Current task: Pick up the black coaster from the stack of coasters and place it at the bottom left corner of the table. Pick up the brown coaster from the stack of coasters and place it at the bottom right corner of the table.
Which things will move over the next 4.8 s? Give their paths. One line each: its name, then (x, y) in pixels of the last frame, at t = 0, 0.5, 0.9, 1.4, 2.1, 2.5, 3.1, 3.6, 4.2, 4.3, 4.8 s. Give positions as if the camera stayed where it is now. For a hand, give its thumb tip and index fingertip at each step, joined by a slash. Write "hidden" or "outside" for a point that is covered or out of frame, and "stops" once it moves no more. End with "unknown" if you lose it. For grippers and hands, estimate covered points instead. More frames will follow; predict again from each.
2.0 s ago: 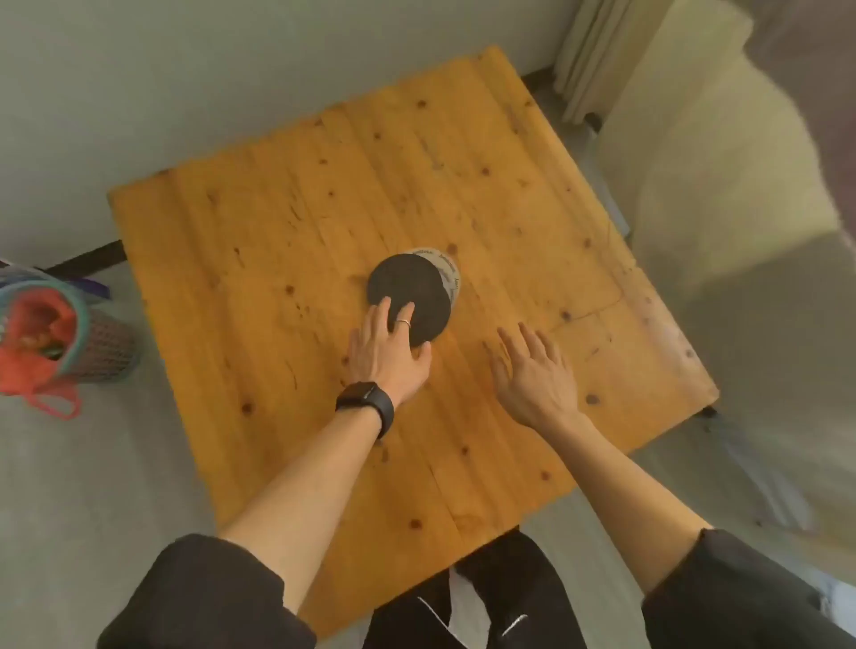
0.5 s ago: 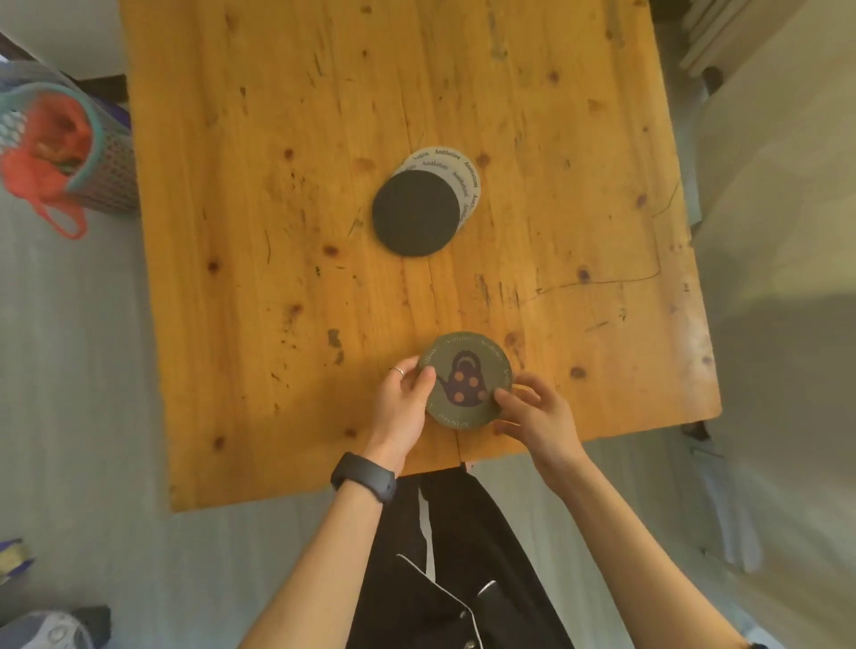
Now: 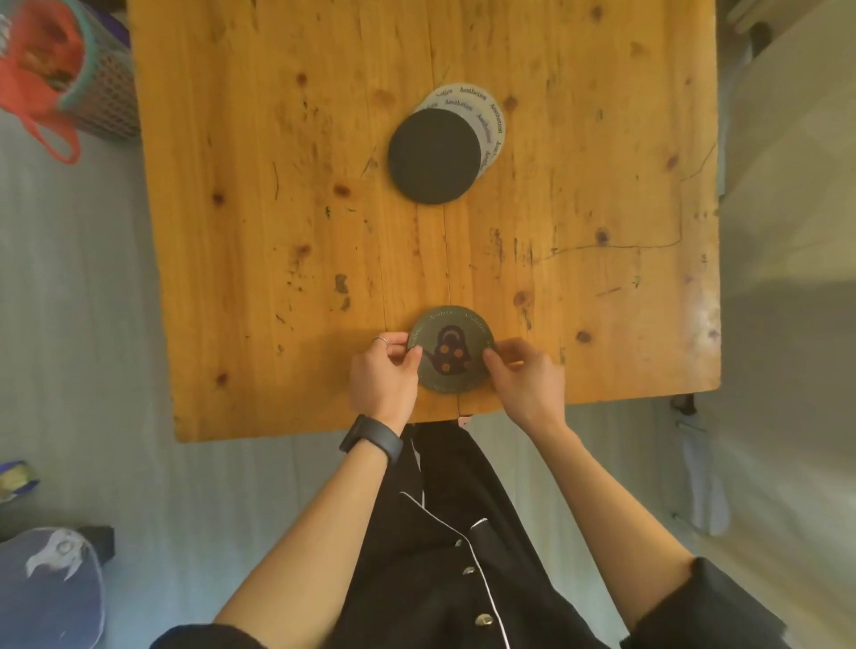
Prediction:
brown coffee cup coaster with black back: (435, 155) (435, 155) (435, 155) (435, 155) (435, 155) (430, 157) (701, 414) outside outside outside (784, 185)
left hand: (418, 343)/(409, 337) (424, 347)/(409, 339) (424, 356)/(413, 334) (422, 361)/(422, 332) (392, 204)/(359, 156) (394, 206)/(363, 156) (676, 377)/(674, 351) outside outside outside (775, 201)/(742, 202)
right hand: (492, 346)/(493, 348) (493, 353)/(499, 356) (492, 355)/(499, 358) (493, 360)/(490, 339) (426, 171)/(481, 119) (437, 163)/(456, 142) (708, 494)/(751, 434) outside outside outside outside/(851, 124)

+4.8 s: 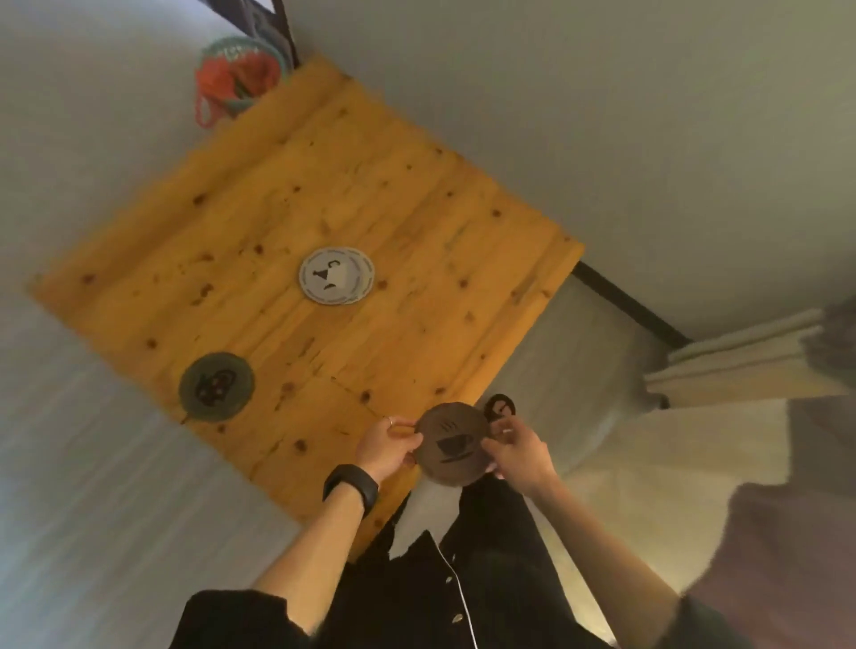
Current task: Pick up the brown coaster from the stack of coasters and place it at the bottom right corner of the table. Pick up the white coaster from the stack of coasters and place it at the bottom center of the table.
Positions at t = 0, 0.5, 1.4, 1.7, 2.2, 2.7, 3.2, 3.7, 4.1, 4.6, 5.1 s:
brown coffee cup coaster with black back: (453, 444) (463, 350) (449, 347) stops
grey-white teapot coaster: (332, 276) (332, 276) (332, 276) (332, 276) (332, 276) (332, 276) (327, 275) (499, 264) (622, 248) (667, 157) (572, 121)
left hand: (421, 439)/(416, 429) (445, 365)/(435, 363) (426, 361)/(419, 361) (427, 364)/(423, 365) (429, 364)/(430, 360) (350, 324)/(314, 317) (352, 323)/(314, 317) (454, 261)/(458, 274) (603, 246)/(598, 251) (654, 159)/(638, 167) (559, 141)/(553, 151)
right hand: (484, 443)/(491, 434) (483, 323)/(486, 325) (464, 322)/(469, 327) (466, 323)/(468, 326) (463, 320)/(450, 317) (350, 275)/(350, 250) (332, 260)/(330, 250) (518, 256)/(525, 251) (648, 244)/(652, 240) (686, 143)/(684, 138) (584, 98)/(582, 89)

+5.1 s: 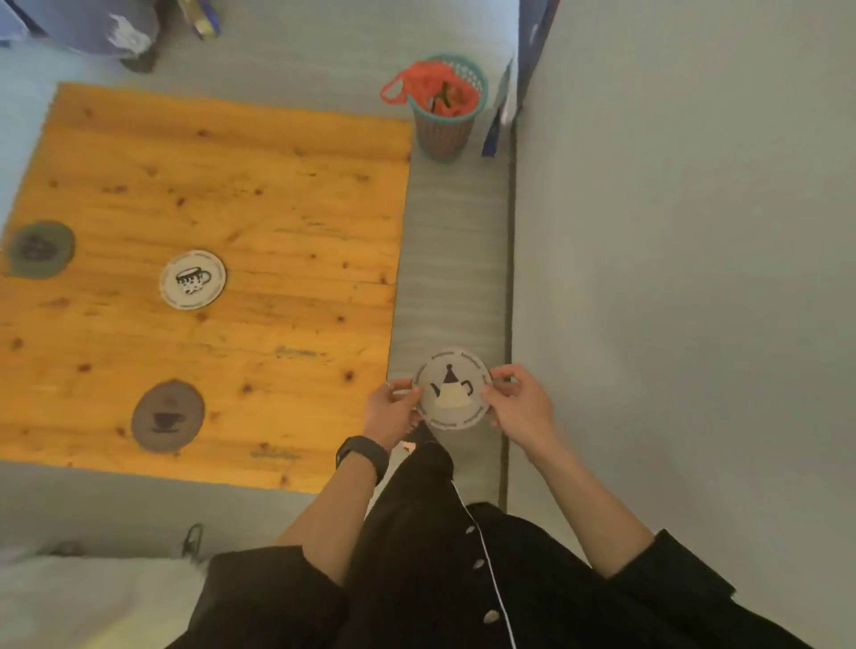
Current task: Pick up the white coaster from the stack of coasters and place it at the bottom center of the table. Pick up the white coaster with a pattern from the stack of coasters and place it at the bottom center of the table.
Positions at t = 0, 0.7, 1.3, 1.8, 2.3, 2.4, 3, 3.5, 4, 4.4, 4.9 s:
grey-white teapot coaster: (453, 389) (331, 276) (345, 279) stops
cream patterned mug coaster: (193, 280) (193, 280) (193, 280) (193, 280) (193, 280) (193, 280) (188, 277) (217, 238) (361, 194) (408, 130) (434, 10)
left hand: (418, 390)/(415, 390) (309, 298)/(314, 310) (327, 301)/(334, 310) (330, 303)/(338, 311) (328, 299)/(326, 305) (312, 293)/(310, 303) (236, 298)/(199, 315) (243, 294)/(222, 316) (330, 209)/(337, 217) (380, 144)/(379, 161) (418, 34)/(415, 51)
right hand: (482, 386)/(487, 376) (336, 251)/(333, 243) (345, 255)/(345, 253) (347, 255)/(346, 251) (344, 256)/(336, 256) (331, 257)/(332, 255) (204, 286)/(201, 251) (229, 232)/(223, 219) (366, 179)/(360, 182) (428, 123)/(426, 120) outside/(440, 1)

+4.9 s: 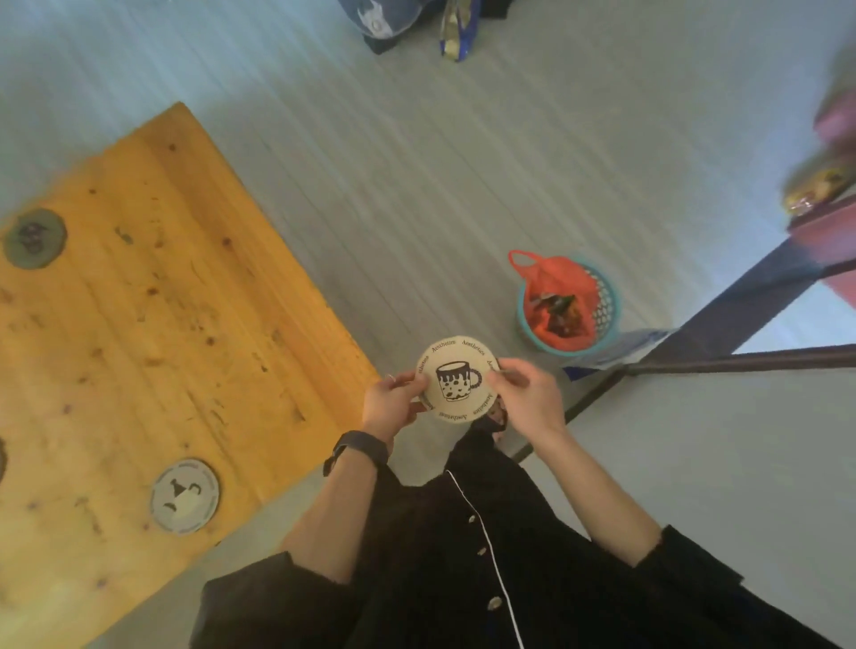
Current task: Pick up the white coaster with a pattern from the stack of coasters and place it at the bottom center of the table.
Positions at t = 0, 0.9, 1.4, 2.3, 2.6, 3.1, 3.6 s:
cream patterned mug coaster: (457, 379) (300, 200) (209, 212) (228, 261) stops
left hand: (428, 377)/(422, 378) (294, 232)/(295, 238) (225, 248)/(233, 258) (247, 293)/(256, 293) (249, 295)/(257, 297) (245, 295)/(255, 297) (249, 292)/(251, 292)
right hand: (488, 371)/(486, 363) (321, 179)/(318, 176) (208, 191)/(201, 198) (225, 243)/(222, 246) (232, 243)/(232, 244) stops

